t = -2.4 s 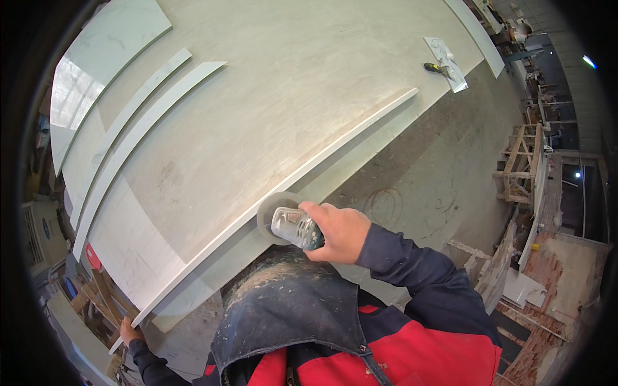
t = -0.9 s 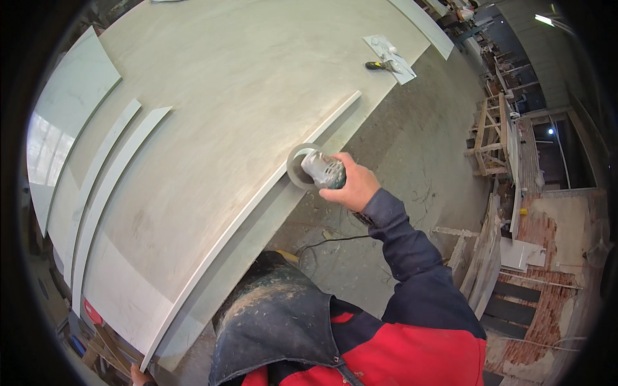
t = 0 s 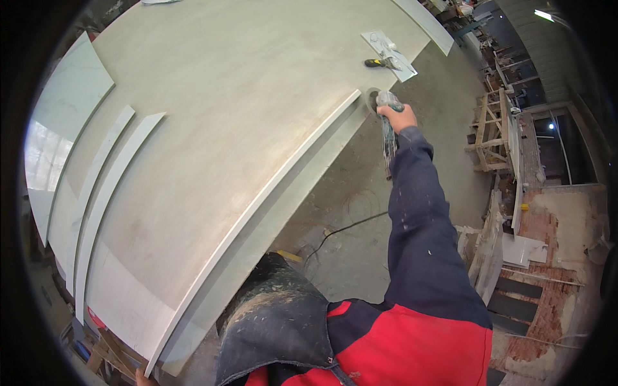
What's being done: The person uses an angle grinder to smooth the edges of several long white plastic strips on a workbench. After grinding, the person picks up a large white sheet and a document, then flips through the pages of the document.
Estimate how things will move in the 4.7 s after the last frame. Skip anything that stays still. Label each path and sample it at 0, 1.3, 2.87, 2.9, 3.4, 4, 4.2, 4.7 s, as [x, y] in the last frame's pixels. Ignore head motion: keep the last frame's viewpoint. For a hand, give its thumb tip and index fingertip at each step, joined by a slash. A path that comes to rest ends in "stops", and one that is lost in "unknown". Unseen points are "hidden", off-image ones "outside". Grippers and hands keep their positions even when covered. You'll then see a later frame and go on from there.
teal angle grinder: [388, 121] [383, 202] [369, 214] [370, 213] [386, 191] [392, 187] [392, 187] [396, 181]
long white marbled strip: [241, 222] [215, 269] [311, 123] [314, 128] [322, 156] [329, 158] stops
left hand: [144, 370]/[135, 363] [151, 366]/[141, 357] [309, 151]/[300, 122] [310, 153]/[303, 126] [315, 174]/[315, 147] [319, 180]/[323, 152] stops
right hand: [378, 111]/[395, 109] [387, 176]/[376, 191] [381, 197]/[364, 196] [382, 195]/[365, 192] [392, 169]/[377, 161] [396, 167]/[379, 159] [396, 167]/[378, 160] [399, 159]/[382, 153]

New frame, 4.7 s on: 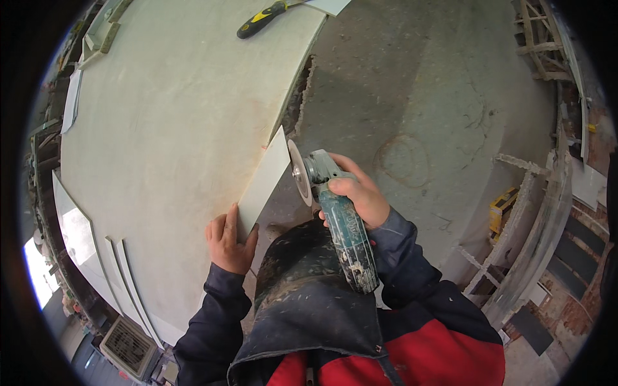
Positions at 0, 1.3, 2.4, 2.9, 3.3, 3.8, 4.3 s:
teal angle grinder: [339, 214] [336, 201] [332, 192] [338, 212] [337, 200] [334, 198] [335, 215]
right hand: [333, 183]/[322, 160] [333, 166]/[320, 142] [330, 161]/[317, 135] [333, 193]/[323, 161] [335, 172]/[324, 148] [333, 174]/[321, 142] [330, 197]/[324, 162]

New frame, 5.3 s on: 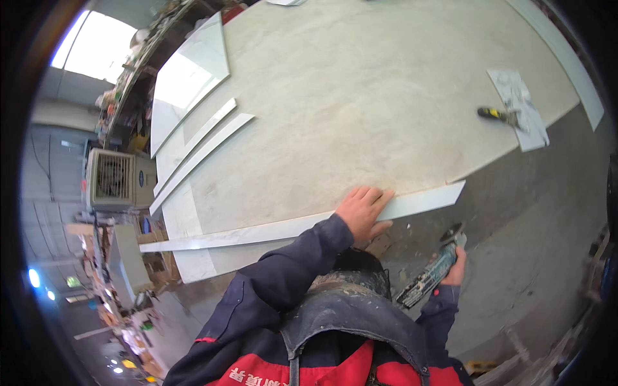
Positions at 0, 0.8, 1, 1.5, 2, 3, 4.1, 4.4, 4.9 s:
teal angle grinder: [433, 270] [439, 281] [436, 286] [435, 294] [428, 302] [438, 299] [408, 297] [396, 284] [397, 282]
long white marbled strip: [288, 229] [243, 211] [254, 181] [256, 152] [328, 90] stops
shorter white strip with pointed end: [195, 161] [195, 161] [195, 161] [195, 161] [210, 155] [284, 193] [361, 188] [378, 201] [380, 203]
left hand: [386, 223]/[387, 191] [245, 220]/[235, 206] [256, 188]/[245, 177] [254, 153]/[246, 141] [219, 164]/[218, 150] [293, 192]/[305, 187] [338, 194]/[363, 181] [363, 241]/[385, 215] [365, 240]/[383, 219]
right hand: [459, 248]/[449, 245] [471, 267]/[456, 257] [470, 274]/[456, 265] [469, 288]/[457, 275] [463, 297]/[453, 284] [472, 293]/[460, 281] [423, 280]/[421, 264] [400, 270]/[403, 253] [398, 274]/[401, 254]

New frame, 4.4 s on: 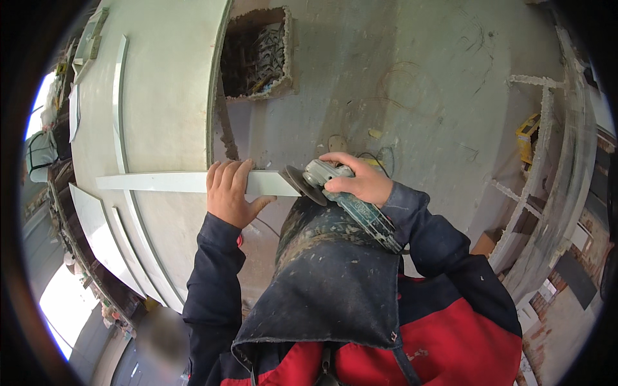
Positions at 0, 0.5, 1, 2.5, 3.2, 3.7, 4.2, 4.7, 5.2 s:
teal angle grinder: [348, 198] [342, 198] [346, 199] [343, 202] [336, 196] [342, 203] [343, 198] [328, 188] [315, 173]
shorter white strip with pointed end: [198, 181] [202, 180] [205, 178] [211, 177] stops
left hand: [271, 199]/[249, 161] [271, 197]/[251, 167] [275, 202]/[252, 166] [281, 203]/[254, 168] [281, 203]/[254, 169] [281, 202]/[253, 168] [278, 201]/[251, 169] [281, 203]/[253, 169] [281, 205]/[255, 171]
right hand: [328, 185]/[320, 160] [326, 195]/[318, 165] [326, 188]/[323, 162] [329, 199]/[325, 170] [324, 199]/[318, 164] [333, 210]/[326, 172] [331, 195]/[326, 166] [314, 184]/[310, 155] [301, 164]/[301, 138]

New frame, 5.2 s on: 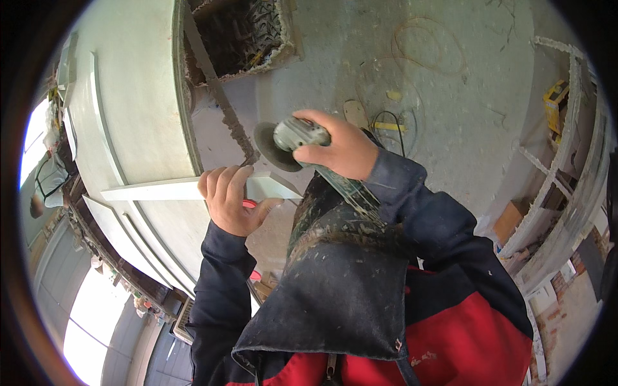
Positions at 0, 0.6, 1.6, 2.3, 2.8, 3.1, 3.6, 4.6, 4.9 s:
teal angle grinder: [319, 162] [347, 191] [346, 191] [352, 181] [351, 187] [358, 179] [354, 179] [347, 175] [341, 180]
right hand: [298, 156]/[299, 120] [333, 199]/[325, 152] [332, 205]/[322, 152] [333, 179]/[324, 143] [335, 191]/[325, 150] [337, 170]/[321, 144] [337, 179]/[310, 152] [331, 172]/[320, 139] [325, 184]/[312, 143]

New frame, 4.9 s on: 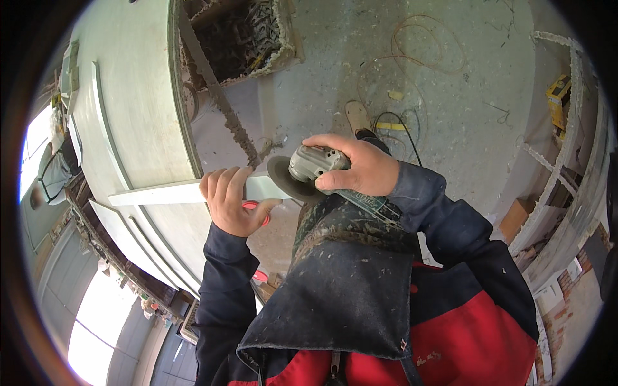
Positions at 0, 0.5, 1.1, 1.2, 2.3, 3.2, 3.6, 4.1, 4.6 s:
teal angle grinder: [336, 181] [364, 178] [433, 140] [433, 132] [446, 113] [189, 50] [189, 63] [174, 90] [168, 85]
shorter white strip with pointed end: [196, 191] [201, 193] [177, 179] [177, 179] [177, 179] [177, 179] [177, 179] [177, 179] [163, 172]
left hand: [283, 202]/[247, 168] [288, 204]/[252, 167] [233, 216]/[222, 212] [225, 215]/[217, 211] [228, 243]/[206, 240] [241, 277]/[228, 282] [225, 264]/[213, 268] [221, 263]/[208, 267] [221, 262]/[207, 265]
right hand: [319, 186]/[308, 145] [351, 169]/[346, 140] [429, 115]/[418, 113] [429, 107]/[417, 113] [462, 89]/[410, 96] [183, 66]/[193, 75] [247, 95]/[210, 59] [229, 128]/[197, 101] [269, 170]/[263, 137]

